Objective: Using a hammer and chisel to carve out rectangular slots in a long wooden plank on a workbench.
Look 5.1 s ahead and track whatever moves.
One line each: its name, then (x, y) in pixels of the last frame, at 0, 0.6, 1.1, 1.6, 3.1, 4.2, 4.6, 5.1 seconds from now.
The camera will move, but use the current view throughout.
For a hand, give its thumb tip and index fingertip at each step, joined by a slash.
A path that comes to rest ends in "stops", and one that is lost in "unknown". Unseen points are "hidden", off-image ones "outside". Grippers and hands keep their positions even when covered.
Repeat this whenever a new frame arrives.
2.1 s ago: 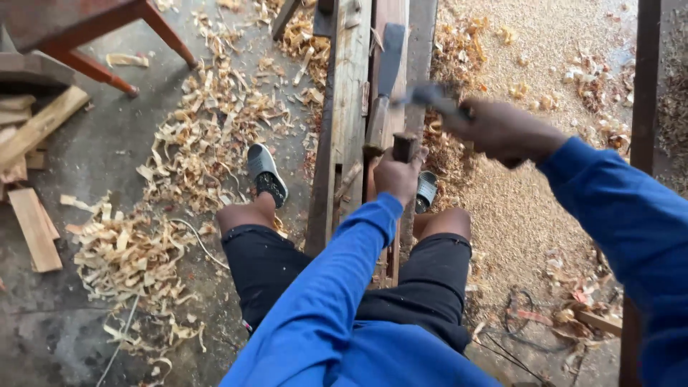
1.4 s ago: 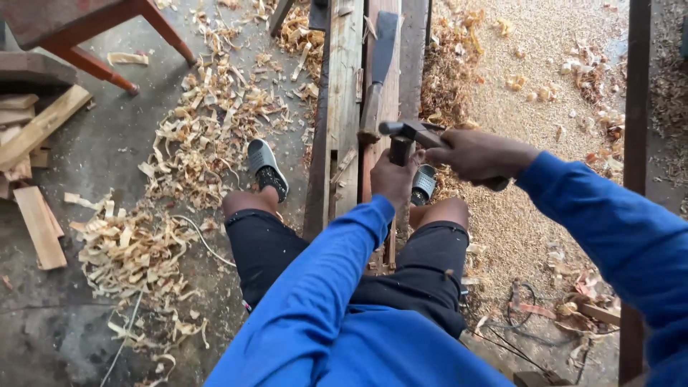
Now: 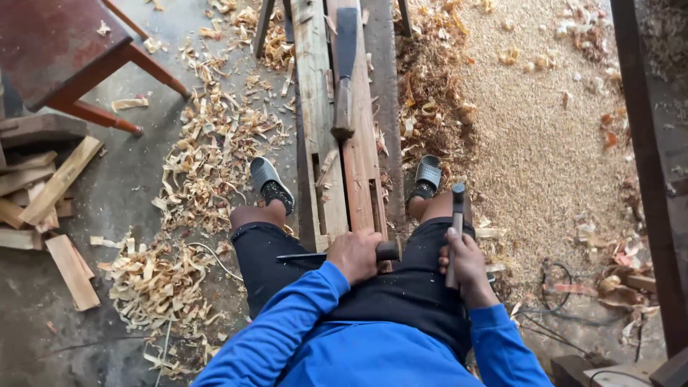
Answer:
claw hammer: (456, 228) (464, 227) (462, 226) (457, 222) (396, 93) (460, 84) (443, 60) (423, 61)
narrow chisel with wooden handle: (342, 255) (338, 225) (318, 174) (349, 129) (363, 123) (380, 137) (372, 136) (370, 130)
left hand: (386, 267)/(378, 246) (375, 231)/(374, 231) (349, 154)/(325, 136) (371, 105)/(361, 115) (378, 108)/(368, 114) (405, 113)/(389, 112) (391, 113)/(376, 119) (383, 109)/(370, 113)
right hand: (452, 230)/(446, 237) (462, 228)/(454, 232) (462, 230)/(452, 235) (455, 223)/(449, 231) (379, 85)/(401, 82) (446, 108)/(452, 89) (420, 75)/(437, 61) (417, 89)/(425, 83)

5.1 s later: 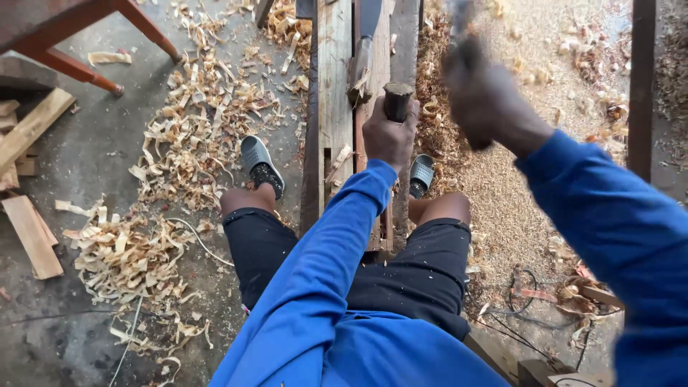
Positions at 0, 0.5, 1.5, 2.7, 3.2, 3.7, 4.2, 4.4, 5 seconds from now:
claw hammer: (467, 56) (462, 28) (432, 99) (465, 216) (468, 223) (465, 224) (462, 222) (461, 222) (470, 223)
narrow chisel with wooden handle: (396, 120) (391, 131) (397, 138) (431, 201) (352, 212) (372, 186) (404, 221) (421, 219) (417, 284)
left hand: (415, 101)/(399, 102) (408, 130)/(396, 133) (413, 142)/(403, 131) (458, 217)/(456, 202) (386, 228)/(389, 219) (403, 172)/(388, 174) (443, 222)/(424, 218) (450, 229)/(443, 208) (441, 296)/(436, 291)
right hand: (454, 85)/(463, 80) (431, 34)/(445, 49) (433, 124)/(445, 116) (449, 225)/(448, 229) (453, 225)/(454, 230) (451, 226)/(454, 232) (448, 224)/(451, 230) (448, 225)/(452, 232) (453, 229)/(457, 229)

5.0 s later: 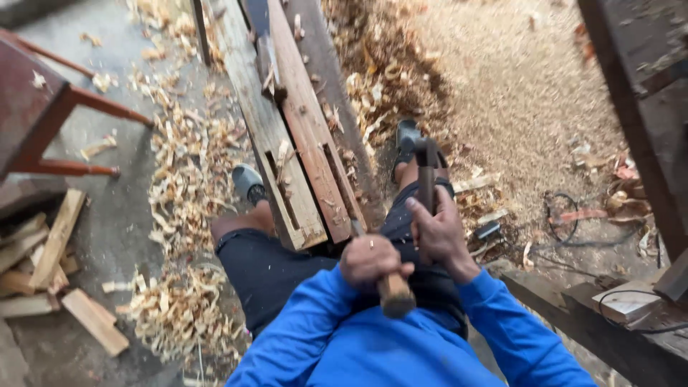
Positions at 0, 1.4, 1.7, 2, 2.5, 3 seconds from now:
claw hammer: (426, 188) (550, 229) (399, 229) (395, 222) (464, 234) (435, 220)
narrow chisel with wooden handle: (378, 267) (353, 216) (356, 220) (355, 218) (347, 176) (353, 211)
left hand: (409, 270)/(397, 268) (380, 210)/(366, 204) (381, 213)/(368, 202) (386, 212)/(371, 198) (379, 157)/(366, 148) (383, 202)/(371, 199)
right hand: (410, 201)/(417, 199) (499, 261)/(499, 206) (411, 271)/(422, 236) (404, 253)/(421, 234) (461, 252)/(454, 261) (430, 239)/(426, 244)

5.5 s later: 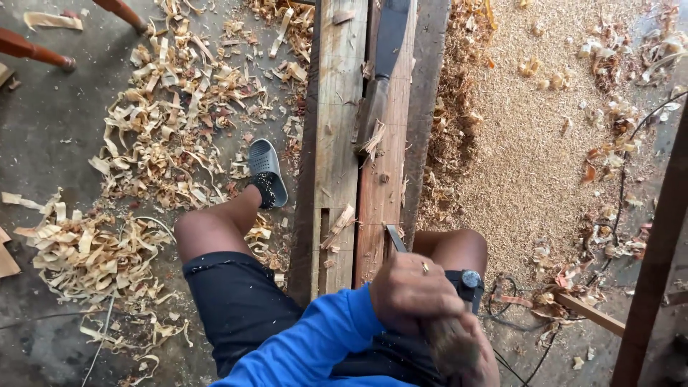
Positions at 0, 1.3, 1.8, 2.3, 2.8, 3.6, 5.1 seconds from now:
claw hammer: (470, 301) (588, 319) outside (484, 353) (460, 336) (464, 352) (432, 381)
narrow chisel with wooden handle: (427, 296) (409, 224) (411, 283) (402, 226) (406, 203) (428, 379) (412, 351)
left hand: (456, 319)/(462, 310) (444, 226)/(441, 203) (441, 273)/(431, 269) (439, 220)/(428, 209) (445, 193)/(428, 193) outside (432, 365)/(429, 363)
right hand: (467, 328)/(455, 308) (532, 359)/(569, 327) outside (480, 351)/(469, 353) (453, 336)/(446, 343) (459, 353)/(451, 357) outside/(445, 375)

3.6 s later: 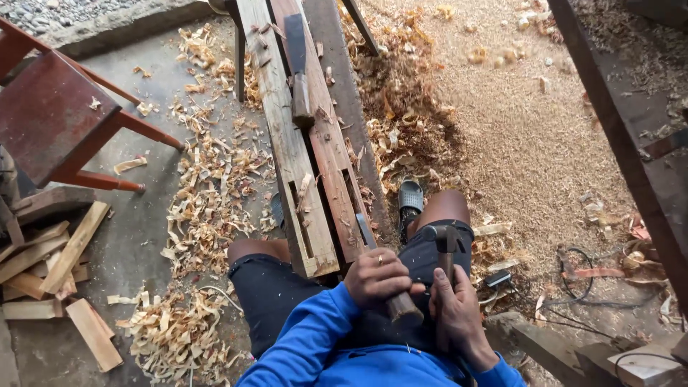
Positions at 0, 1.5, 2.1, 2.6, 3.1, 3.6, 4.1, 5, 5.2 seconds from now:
claw hammer: (445, 271) (422, 306) (412, 300) (412, 291) (423, 296) (435, 301) (418, 322) (439, 333) (418, 295)
narrow chisel with wooden handle: (384, 273) (377, 266) (374, 257) (373, 252) (374, 254) (330, 154) (370, 261) (369, 245) (370, 254)
left hand: (419, 290)/(406, 281) (401, 276)/(396, 273) (394, 279)/(396, 270) (400, 266)/(391, 266) (400, 267)/(389, 267) (354, 153)/(356, 156) (405, 276)/(391, 274) (401, 266)/(389, 268) (398, 266)/(390, 268)
right hand: (437, 271)/(437, 282) (428, 321)/(429, 294) (409, 316)/(414, 292) (411, 308)/(422, 294) unknown

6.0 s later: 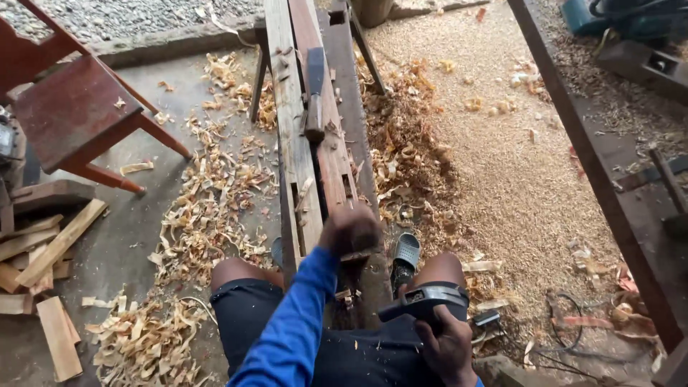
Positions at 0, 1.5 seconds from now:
narrow chisel with wooden handle: (358, 229) (360, 261)
left hand: (378, 217)/(369, 218) (379, 269)/(376, 269)
right hand: (415, 316)/(426, 314) (385, 322)/(394, 301)

